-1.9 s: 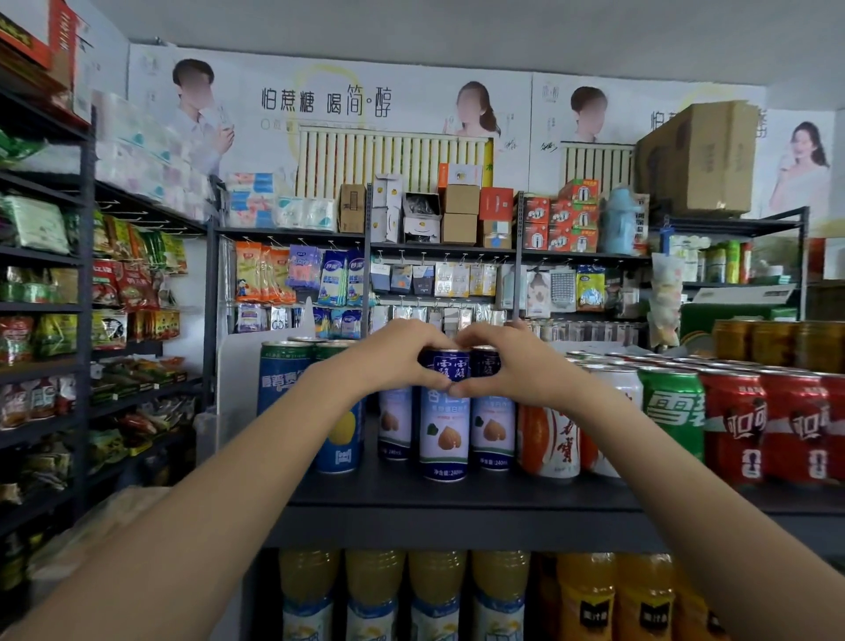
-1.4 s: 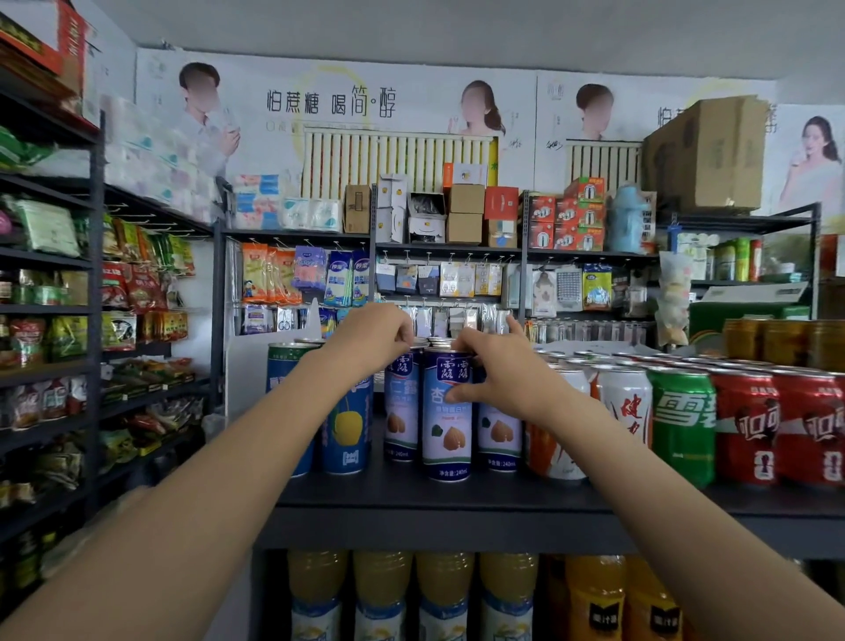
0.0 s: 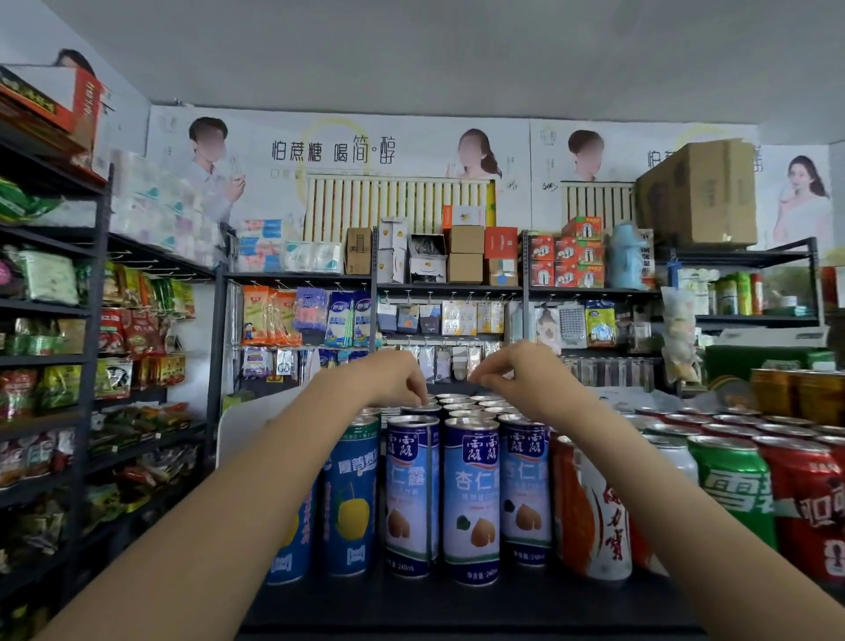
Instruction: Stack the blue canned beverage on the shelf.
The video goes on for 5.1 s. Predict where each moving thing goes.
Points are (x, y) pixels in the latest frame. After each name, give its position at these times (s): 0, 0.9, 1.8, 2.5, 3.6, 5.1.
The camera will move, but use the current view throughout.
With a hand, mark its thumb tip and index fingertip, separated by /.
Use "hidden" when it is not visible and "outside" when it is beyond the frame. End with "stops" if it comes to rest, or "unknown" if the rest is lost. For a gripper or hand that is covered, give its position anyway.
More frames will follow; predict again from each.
left hand: (419, 400)/(427, 402) (441, 400)/(434, 413) (429, 461)/(448, 417) (474, 439)/(465, 402) (437, 383)/(447, 389) (409, 397)/(417, 402)
right hand: (477, 372)/(465, 376) (464, 400)/(472, 416) (460, 468)/(480, 424) (533, 420)/(523, 413) (509, 378)/(498, 381) (429, 397)/(423, 396)

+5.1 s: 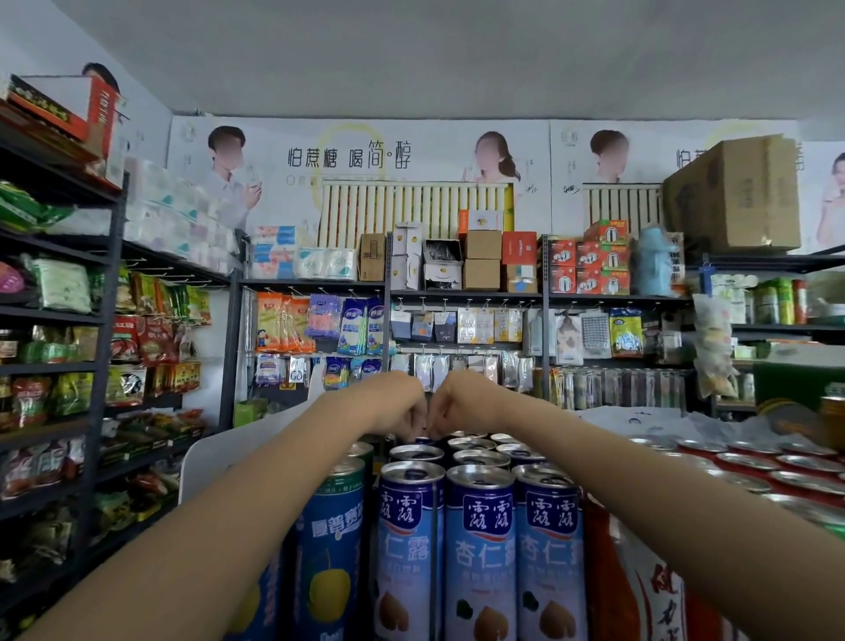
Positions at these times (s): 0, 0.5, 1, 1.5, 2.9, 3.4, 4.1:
blue almond drink can: (551, 567) (551, 567) (551, 567) (551, 567) (550, 572) (552, 585) (534, 563)
left hand: (409, 429)/(418, 436) (413, 447)/(426, 446) (431, 436)/(435, 438) (494, 473)/(488, 471) (512, 556)/(482, 445) (496, 433)/(504, 416) (491, 435)/(500, 438)
right hand: (432, 430)/(425, 428) (481, 431)/(478, 432) (464, 445)/(469, 444) (519, 457)/(536, 474) (541, 556)/(525, 446) (536, 493)/(511, 457) (528, 435)/(520, 441)

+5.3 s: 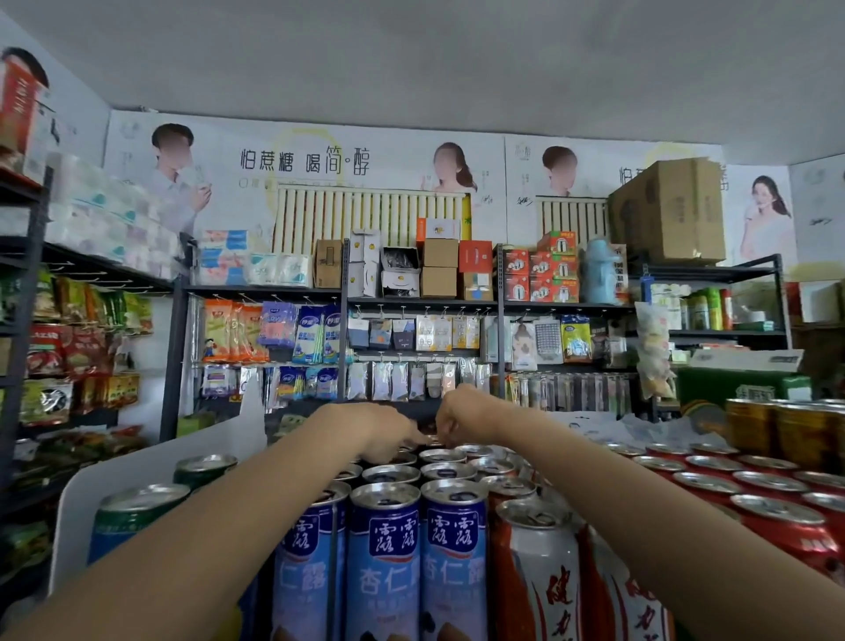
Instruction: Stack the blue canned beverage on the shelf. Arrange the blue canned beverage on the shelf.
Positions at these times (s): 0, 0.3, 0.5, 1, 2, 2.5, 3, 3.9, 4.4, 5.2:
blue almond drink can: (384, 579) (384, 579) (384, 579) (391, 574) (388, 586) (384, 590) (386, 587) (381, 597) stops
blue almond drink can: (309, 575) (309, 575) (309, 575) (309, 575) (309, 575) (309, 575) (319, 578) (310, 596) (320, 584) (320, 584)
blue almond drink can: (456, 572) (456, 572) (456, 572) (461, 565) (456, 583) (454, 597) (448, 614) (448, 607) (453, 600) (457, 596)
blue pear drink can with green rim: (135, 568) (135, 568) (135, 568) (135, 568) (135, 568) (135, 568) (135, 568) (135, 568) (135, 568) (136, 599)
left hand: (388, 438)/(437, 434) (393, 428)/(421, 430) (392, 430)/(416, 430) (404, 578)/(427, 510) outside/(400, 475) outside/(386, 477) (321, 612)/(329, 472) outside/(310, 516) outside/(350, 534) (117, 516)/(134, 489)
right hand: (452, 435)/(445, 442) (452, 432)/(441, 421) (445, 423)/(429, 409) (415, 565)/(408, 493) (432, 624)/(446, 482) (438, 624)/(452, 477) (353, 629)/(350, 496) outside/(458, 494) outside/(461, 476) (233, 504)/(237, 481)

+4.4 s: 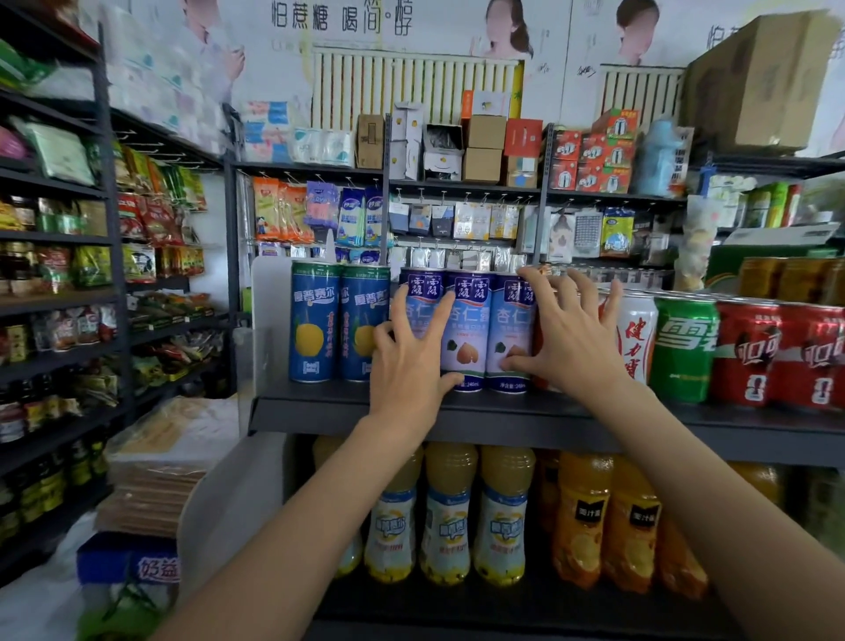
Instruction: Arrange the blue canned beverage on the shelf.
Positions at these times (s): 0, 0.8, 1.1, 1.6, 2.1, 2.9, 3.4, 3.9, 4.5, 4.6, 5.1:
blue pear drink can with green rim: (363, 324) (360, 324) (359, 324) (355, 323) (357, 323) (352, 323) (340, 324) (341, 324) (354, 324) stops
left hand: (461, 366)/(450, 285) (307, 266)/(309, 256) (329, 290)/(320, 257) (323, 288)/(308, 229) (334, 366)/(300, 328) (334, 367)/(292, 330) (314, 328)/(306, 250) (354, 295)/(350, 225) (359, 260)/(361, 253) (358, 261)/(361, 255) (430, 303)/(420, 234)
right hand: (497, 359)/(522, 259) (371, 270)/(369, 260) (371, 264)/(373, 259) (362, 267)/(374, 241) (344, 349)/(377, 343) (339, 351)/(373, 345) (336, 343)/(373, 265) (399, 326)/(428, 252) (414, 304)/(422, 263) (409, 295)/(421, 263) (470, 315)/(475, 251)

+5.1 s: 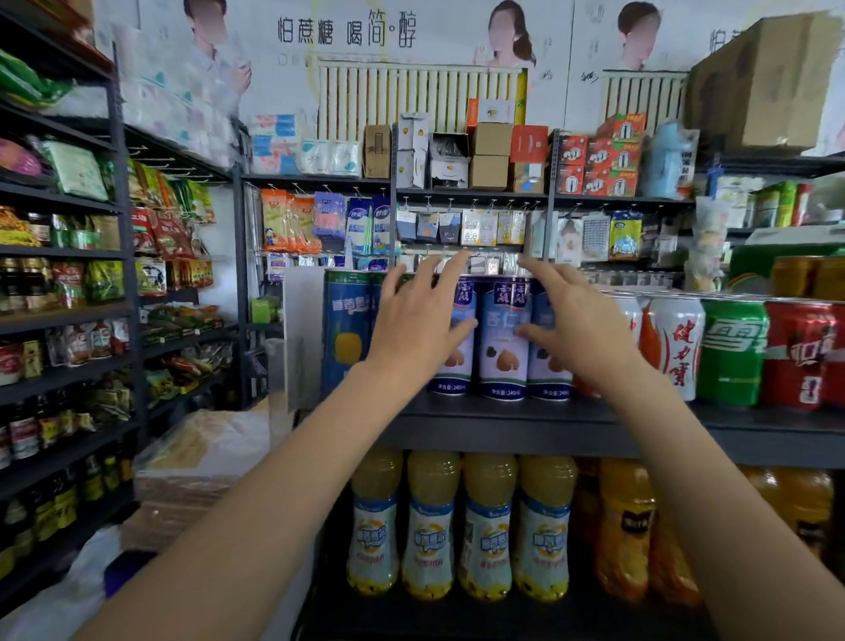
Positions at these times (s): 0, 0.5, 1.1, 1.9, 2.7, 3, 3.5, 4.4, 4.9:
left hand: (475, 309)/(464, 240) (473, 330)/(459, 264) (528, 370)/(528, 271) (531, 364)/(513, 264) (553, 370)/(549, 299) (538, 370)/(552, 301) (522, 278)/(522, 245) (534, 284)/(530, 251) (522, 328)/(510, 260)
right hand: (515, 321)/(519, 256) (508, 332)/(513, 263) (558, 332)/(562, 269) (565, 343)/(589, 272) (616, 367)/(653, 373) (600, 371)/(642, 369) (590, 272)/(582, 259) (572, 255)/(560, 248) (549, 326)/(554, 266)

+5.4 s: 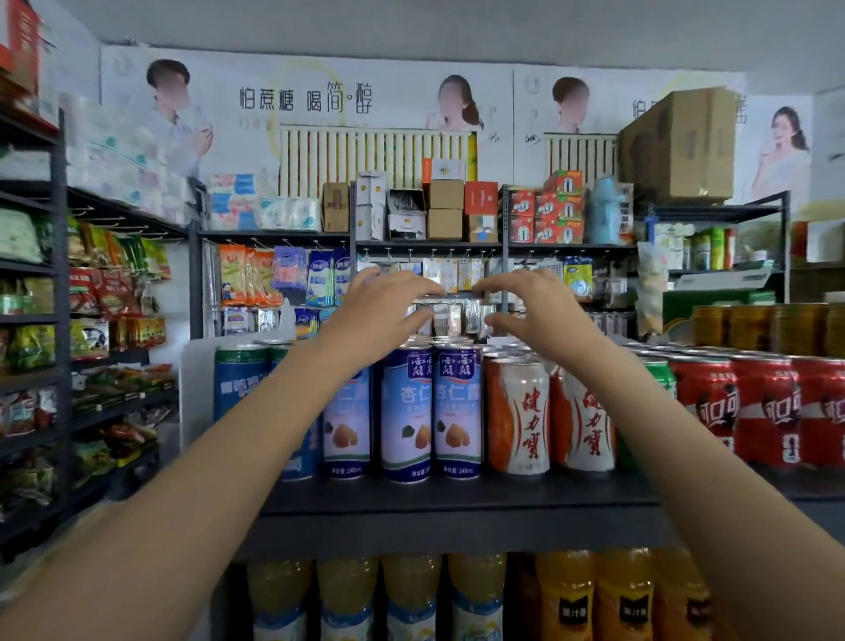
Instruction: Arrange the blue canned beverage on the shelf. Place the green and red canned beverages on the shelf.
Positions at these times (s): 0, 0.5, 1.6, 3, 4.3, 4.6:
left hand: (436, 304)/(447, 280) (453, 338)/(472, 336) (434, 334)/(439, 341) (463, 411)/(459, 328) (359, 363)/(364, 336) (361, 368)/(367, 342)
right hand: (481, 313)/(471, 280) (470, 344)/(459, 336) (467, 343)/(458, 335) (508, 413)/(505, 338) (403, 375)/(416, 337) (401, 373)/(418, 340)

